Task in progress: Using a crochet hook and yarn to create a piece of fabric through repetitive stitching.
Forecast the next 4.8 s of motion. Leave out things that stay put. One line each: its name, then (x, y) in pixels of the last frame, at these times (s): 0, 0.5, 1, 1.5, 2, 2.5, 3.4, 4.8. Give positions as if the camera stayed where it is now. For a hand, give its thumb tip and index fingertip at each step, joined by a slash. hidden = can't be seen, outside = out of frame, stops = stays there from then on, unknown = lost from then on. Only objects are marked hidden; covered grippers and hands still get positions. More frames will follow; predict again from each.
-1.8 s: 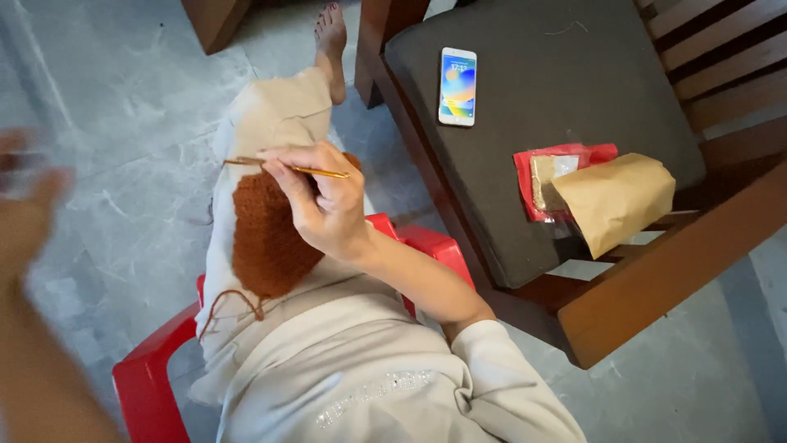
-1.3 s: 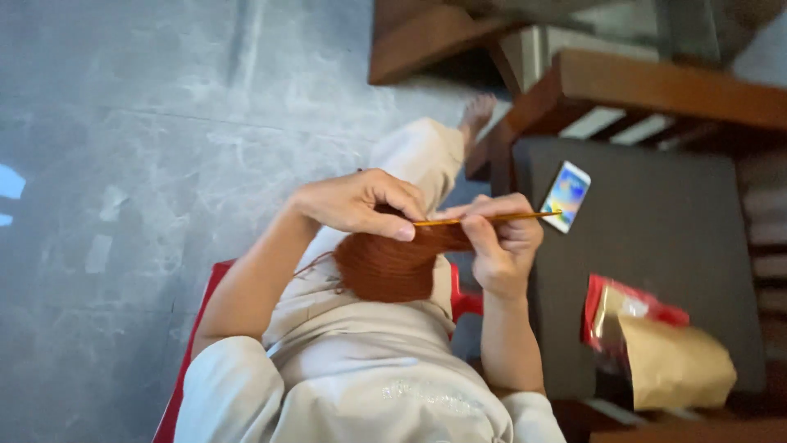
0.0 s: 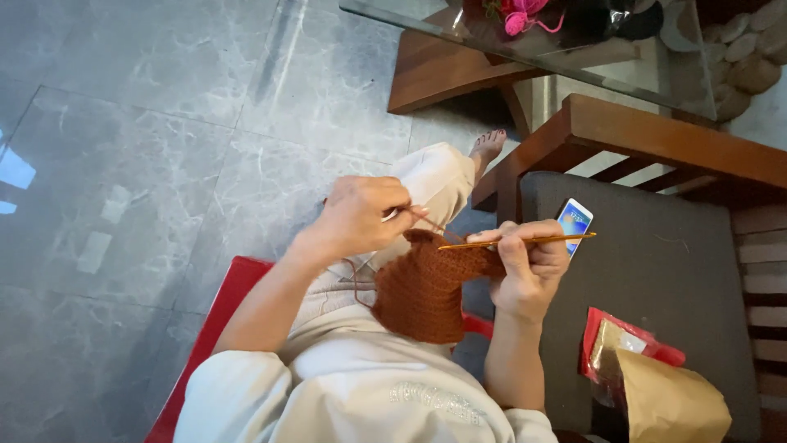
gold crochet hook: (516, 241) (494, 235) (486, 251) (502, 226) (507, 244) (468, 274) (517, 275) (512, 249)
rust-brown crocheted fabric: (424, 283) (413, 274) (413, 277) (390, 268) (387, 266) (391, 234) (397, 278) (420, 270)
left hand: (414, 216)/(401, 205) (458, 257)/(430, 157) (454, 254)/(446, 173) (440, 251)/(452, 182) (431, 260)/(451, 192) (437, 229)/(438, 197) (440, 257)/(453, 195) (428, 212)/(440, 169)
right hand: (506, 235)/(511, 244) (498, 226)/(497, 241) (481, 248)/(480, 252) (510, 223)/(503, 225) (510, 240)/(506, 246) (455, 261)/(442, 239) (520, 270)/(510, 271) (496, 241)/(511, 249)

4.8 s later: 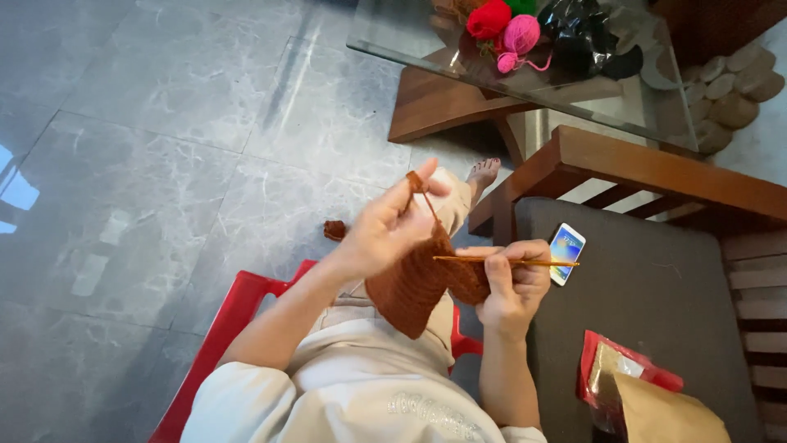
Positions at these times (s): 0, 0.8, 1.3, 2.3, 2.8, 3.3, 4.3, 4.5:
gold crochet hook: (507, 261) (487, 279) (513, 278) (521, 279) (508, 263) (518, 261) (482, 263) (486, 270)
rust-brown crocheted fabric: (421, 281) (418, 301) (412, 297) (400, 300) (401, 304) (409, 303) (408, 274) (420, 310)
left hand: (428, 224)/(439, 186) (469, 268)/(460, 208) (461, 269)/(460, 211) (442, 275)/(456, 240) (444, 274)/(455, 238) (429, 258)/(422, 259) (469, 264)/(438, 180) (471, 271)/(449, 185)
right hand: (491, 253)/(506, 261) (469, 275)/(483, 285) (507, 275)/(513, 277) (519, 273)/(522, 280) (509, 259)/(516, 261) (519, 257)/(528, 261) (467, 267)/(478, 276) (478, 276)/(482, 272)

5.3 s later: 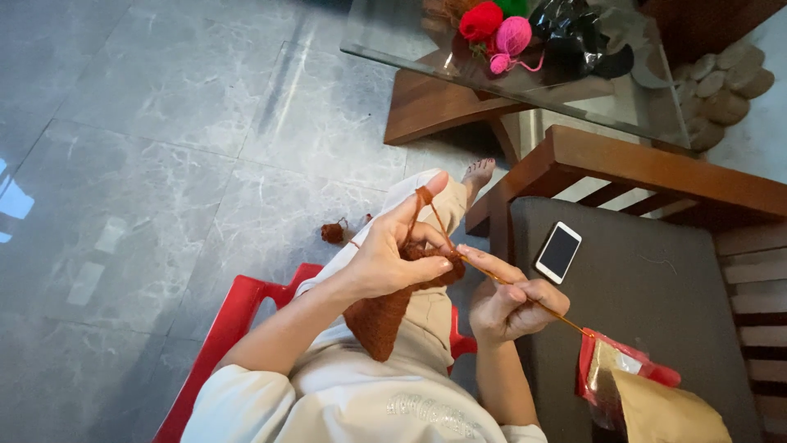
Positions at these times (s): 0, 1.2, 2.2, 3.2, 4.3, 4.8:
gold crochet hook: (521, 293) (480, 276) (512, 304) (525, 265) (502, 258) (487, 261)
rust-brown crocheted fabric: (393, 299) (405, 315) (397, 316) (397, 294) (399, 274) (391, 269)
left hand: (450, 270)/(441, 180) (461, 281)/(428, 185) (455, 277)/(432, 182) (449, 270)/(452, 198) (457, 262)/(451, 197) (457, 256)/(449, 203)
right hand: (524, 297)/(522, 295) (477, 294)/(488, 289) (511, 320)/(517, 298) (541, 266)/(536, 265) (511, 256)/(509, 257) (473, 259)/(471, 255)

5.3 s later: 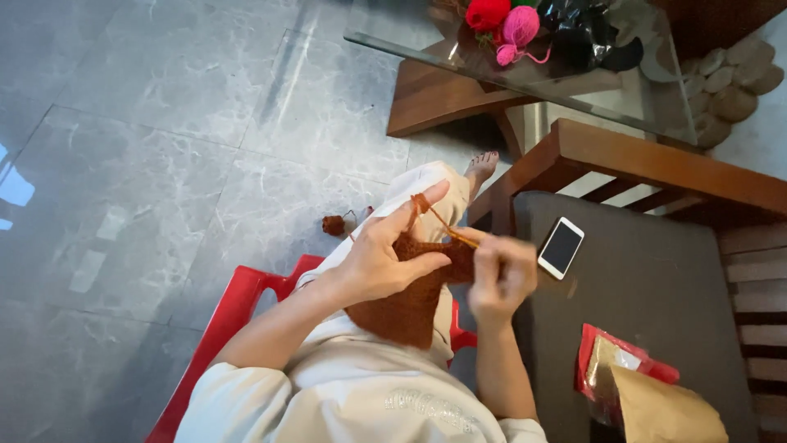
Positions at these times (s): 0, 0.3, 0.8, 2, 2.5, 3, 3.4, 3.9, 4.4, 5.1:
gold crochet hook: (488, 255) (492, 281) (507, 246) (508, 285) (518, 257) (363, 240) (356, 243) (392, 236) (482, 250) (520, 274)
rust-brown crocheted fabric: (406, 293) (418, 294) (403, 304) (410, 305) (408, 302) (328, 263) (340, 272) (358, 275) (406, 279) (407, 298)
left hand: (444, 259)/(441, 188) (466, 263)/(459, 196) (447, 274)/(454, 226) (450, 265)/(452, 200) (443, 260)/(452, 206) (319, 254)/(271, 188) (142, 301)/(186, 310) (229, 320)/(229, 317) (440, 236)/(407, 159) (455, 264)/(452, 196)
right hand: (475, 246)/(478, 247) (482, 261)/(477, 257) (508, 247)/(501, 246) (485, 281)/(488, 273) (511, 253)/(509, 258) (334, 252)/(338, 240) (335, 257)/(333, 241) (357, 257)/(359, 245) (453, 244)/(459, 240) (515, 271)/(514, 273)

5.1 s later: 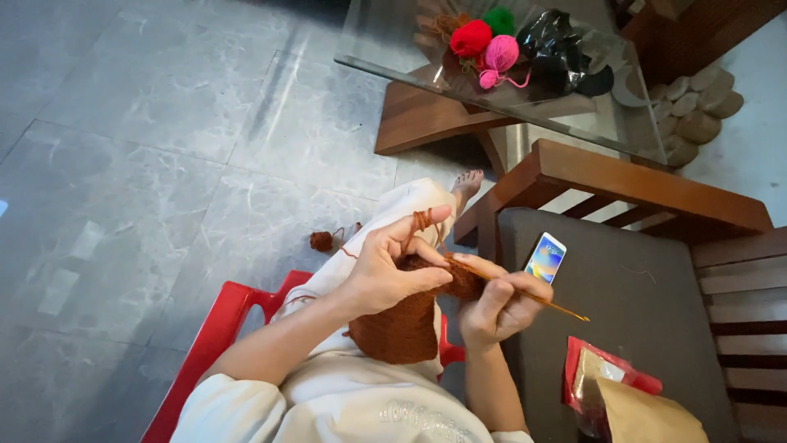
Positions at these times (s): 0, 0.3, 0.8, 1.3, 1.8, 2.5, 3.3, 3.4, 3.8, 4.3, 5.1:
gold crochet hook: (514, 288) (524, 293) (529, 291) (505, 276) (509, 276) (508, 283) (530, 289) (531, 286) (506, 264) (486, 288) (515, 265)
rust-brown crocheted fabric: (403, 313) (400, 311) (395, 314) (396, 318) (408, 306) (408, 310) (385, 311) (385, 311) (401, 299) (422, 300) (398, 306)
left hand: (451, 279)/(447, 212) (451, 275)/(456, 218) (444, 273)/(460, 235) (447, 278)/(455, 225) (436, 266)/(442, 201) (463, 282)/(450, 201) (440, 284)/(463, 228) (438, 286)/(464, 232) (457, 265)/(459, 210) (457, 274)/(458, 226) (446, 286)/(458, 254)
right hand: (508, 286)/(508, 287) (517, 287)/(514, 293) (517, 284)/(515, 291) (495, 274)/(497, 272) (487, 264)/(489, 268) (496, 281)/(496, 279) (529, 288)/(522, 289) (531, 285)/(523, 287) (502, 264)/(500, 264) (477, 274)/(478, 279) (526, 265)/(513, 265)

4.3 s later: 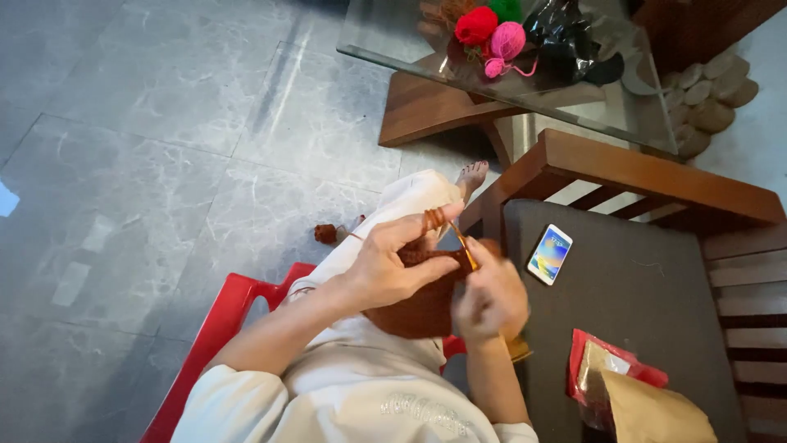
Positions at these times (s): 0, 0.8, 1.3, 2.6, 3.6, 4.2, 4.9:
gold crochet hook: (484, 283) (513, 261) (514, 268) (490, 280) (523, 273) (500, 259) (491, 262)
rust-brown crocheted fabric: (421, 295) (397, 301) (397, 300) (424, 296) (396, 308) (398, 304) (402, 296)
left hand: (456, 269)/(456, 221) (445, 281)/(456, 250) (438, 281)/(455, 254) (465, 264)/(458, 211) (437, 270)/(462, 248) (439, 257)/(455, 234) (451, 268)/(454, 232)
right hand: (476, 269)/(477, 274) (525, 260)/(512, 260) (515, 269)/(509, 272) (474, 275)/(481, 267) (536, 276)/(522, 282) (490, 252)/(492, 258) (466, 254)/(478, 258)

